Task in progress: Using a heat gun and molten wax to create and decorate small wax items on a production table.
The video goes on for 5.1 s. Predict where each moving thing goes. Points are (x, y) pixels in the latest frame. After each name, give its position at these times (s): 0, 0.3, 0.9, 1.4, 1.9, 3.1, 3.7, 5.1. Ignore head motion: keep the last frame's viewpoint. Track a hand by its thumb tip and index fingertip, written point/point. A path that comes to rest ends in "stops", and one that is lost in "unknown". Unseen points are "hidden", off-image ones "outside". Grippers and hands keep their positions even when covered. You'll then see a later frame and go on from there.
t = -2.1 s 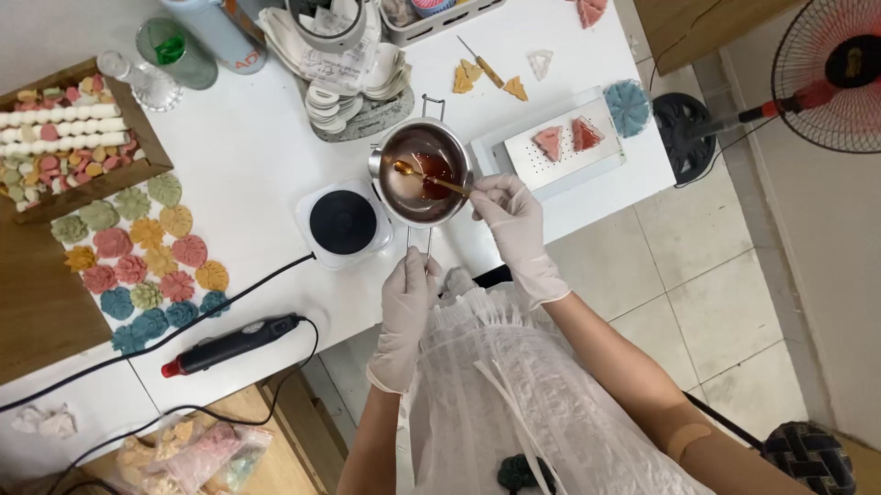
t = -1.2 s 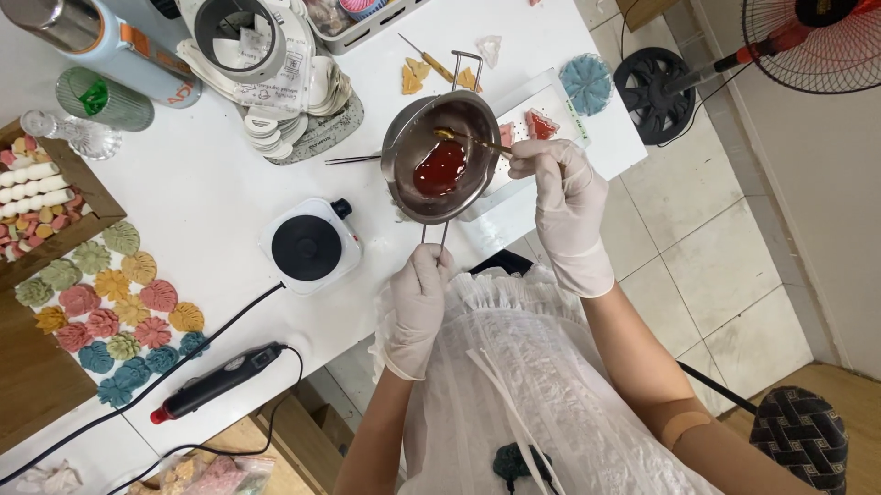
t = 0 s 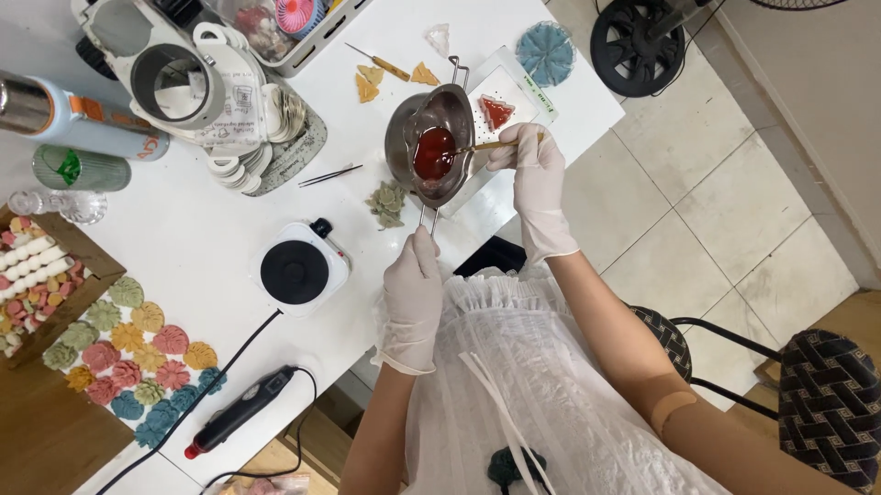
steel melting pot with wire handle: (429, 144) (431, 126) (414, 113) (406, 113) (401, 112) (414, 111) (399, 109) (409, 112)
small gold spoon: (485, 146) (486, 134) (498, 128) (501, 134) (486, 133) (468, 125) (495, 126) (466, 124)
left hand: (424, 235)/(433, 250) (419, 214)/(430, 230) (403, 200)/(413, 217) (398, 196)/(408, 213) (393, 197)/(403, 213) (405, 194)/(413, 210) (392, 191)/(401, 207) (400, 193)/(407, 212)
right hand: (529, 127)/(508, 137) (540, 117)/(515, 128) (551, 114)/(527, 124) (554, 121)/(533, 130) (518, 135)/(509, 145) (520, 109)/(497, 119) (545, 113)/(523, 120) (501, 110)/(483, 120)

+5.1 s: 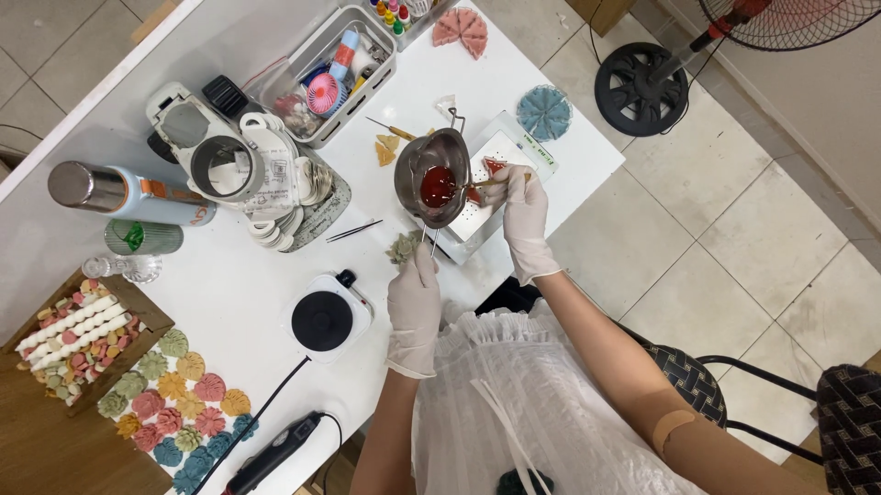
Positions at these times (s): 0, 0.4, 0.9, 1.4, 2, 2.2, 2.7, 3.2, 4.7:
steel melting pot with wire handle: (432, 177) (427, 179) (419, 176) (421, 176) (426, 174) (431, 174) (426, 172) (423, 172) (414, 176)
small gold spoon: (485, 183) (487, 184) (505, 186) (499, 192) (479, 174) (476, 177) (491, 176) (509, 179) (461, 183)
left hand: (426, 250)/(432, 266) (420, 250)/(429, 265) (413, 247)/(422, 264) (415, 246)/(423, 260) (417, 246)/(426, 262) (421, 246)/(429, 262) (418, 244)/(425, 259) (414, 241)/(423, 259) (406, 249)/(413, 262)
right hand: (517, 169)/(500, 178) (531, 169)/(510, 178) (551, 175)/(531, 181) (525, 194)/(520, 200) (514, 164)/(499, 171) (512, 161)/(495, 170) (537, 161)/(516, 171) (553, 167)/(535, 174) (501, 167)/(483, 175)

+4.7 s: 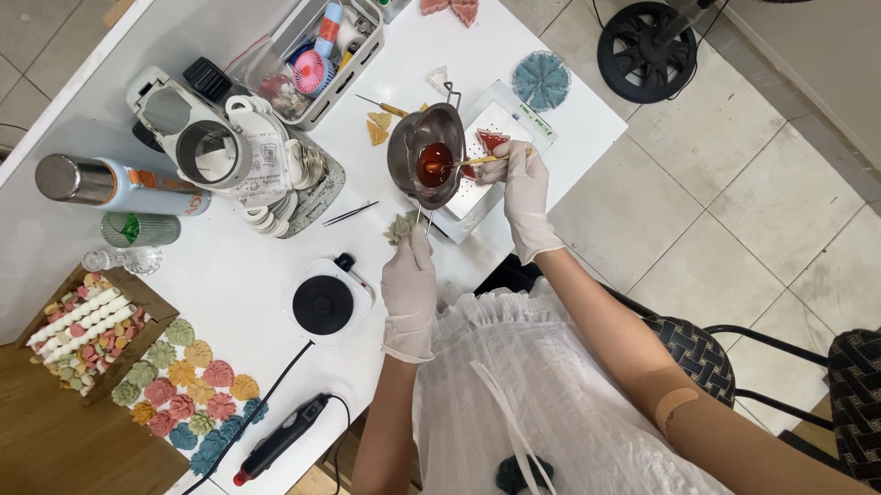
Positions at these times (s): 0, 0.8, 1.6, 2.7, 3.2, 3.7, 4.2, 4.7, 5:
small gold spoon: (476, 161) (509, 164) (499, 161) (500, 155) (517, 158) (500, 168) (482, 153) (492, 154) (511, 157)
right hand: (520, 144)/(500, 153) (557, 153)/(537, 159) (534, 158)/(523, 164) (546, 138)/(525, 149) (560, 147)/(541, 156) (525, 170)/(521, 179) (515, 137)/(496, 149) (540, 137)/(518, 148) (556, 143)/(535, 152)

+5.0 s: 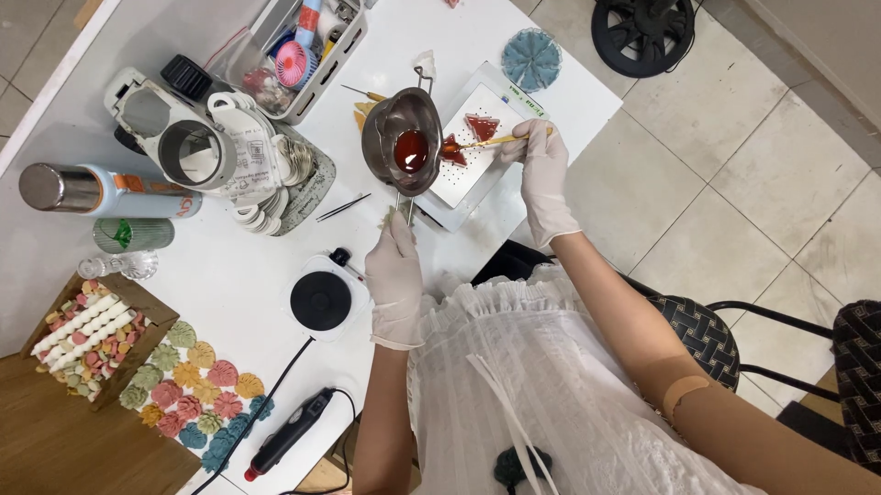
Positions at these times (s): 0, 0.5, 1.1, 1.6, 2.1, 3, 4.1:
small gold spoon: (494, 140) (492, 147) (466, 137) (457, 145) (479, 145) (475, 160) (475, 145)
right hand: (539, 122)/(519, 133) (529, 136)/(516, 145) (503, 125)/(489, 133) (499, 123)/(480, 135) (527, 125)/(507, 134) (498, 159)/(496, 169) (524, 123)/(504, 135)

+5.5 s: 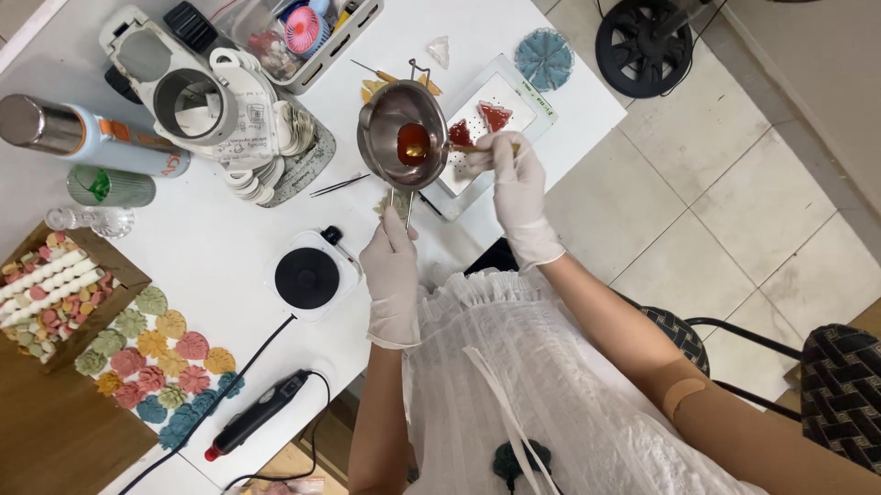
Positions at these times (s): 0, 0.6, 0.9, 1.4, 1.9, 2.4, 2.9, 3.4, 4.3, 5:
steel melting pot with wire handle: (403, 135) (324, 246) (318, 266) (319, 260) (298, 272) stops
small gold spoon: (469, 148) (365, 245) (322, 257) stops
red-topped triangular wax slice: (460, 135) (460, 135) (460, 135) (460, 135) (460, 135) (476, 100) (477, 96) outside outside outside
left hand: (392, 214)/(411, 237) (354, 307)/(390, 312) (352, 316)/(389, 321) (352, 309)/(390, 310) (313, 362)/(303, 362) (417, 214)/(387, 201) (414, 207)/(386, 193) (398, 183)/(368, 172) (441, 36)/(425, 24) (468, 33)/(460, 23)
right hand: (500, 141)/(483, 145) (389, 244)/(380, 226) (420, 249)/(423, 211) (502, 228)/(498, 187) (540, 162)/(544, 75) (500, 147)/(464, 90) (498, 145)/(471, 98) (501, 71)/(475, 9) (499, 31)/outside (501, 35)/(482, 0)

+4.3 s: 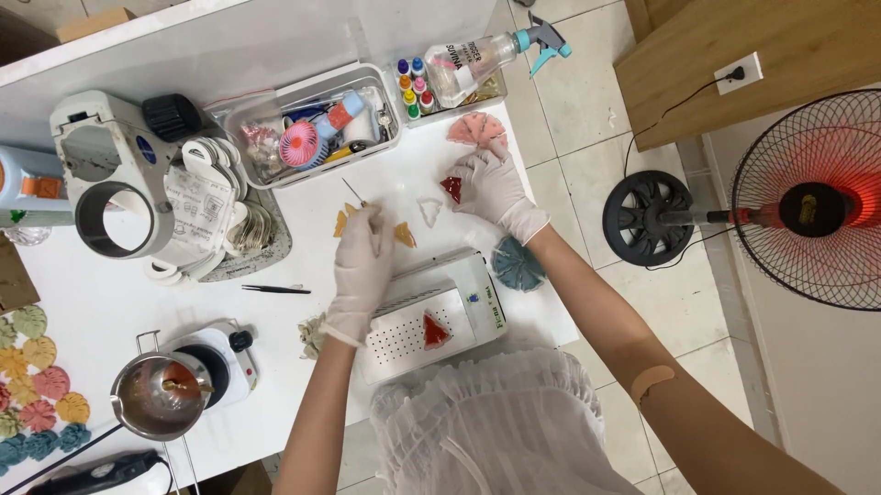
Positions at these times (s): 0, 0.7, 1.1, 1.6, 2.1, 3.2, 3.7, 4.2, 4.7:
red-topped triangular wax slice: (452, 188) (451, 191) (450, 190) (453, 182) (455, 182) (464, 165) stops
left hand: (386, 226)/(375, 209) (429, 195)/(427, 181) (438, 197)/(435, 180) (445, 206)/(437, 180) (449, 198)/(437, 188) (463, 177)/(448, 159) stops
right hand: (454, 210)/(453, 176) (455, 215)/(448, 179) (460, 214)/(448, 172) (460, 197)/(457, 166) (477, 216)/(472, 202) (465, 205)/(463, 183) stops

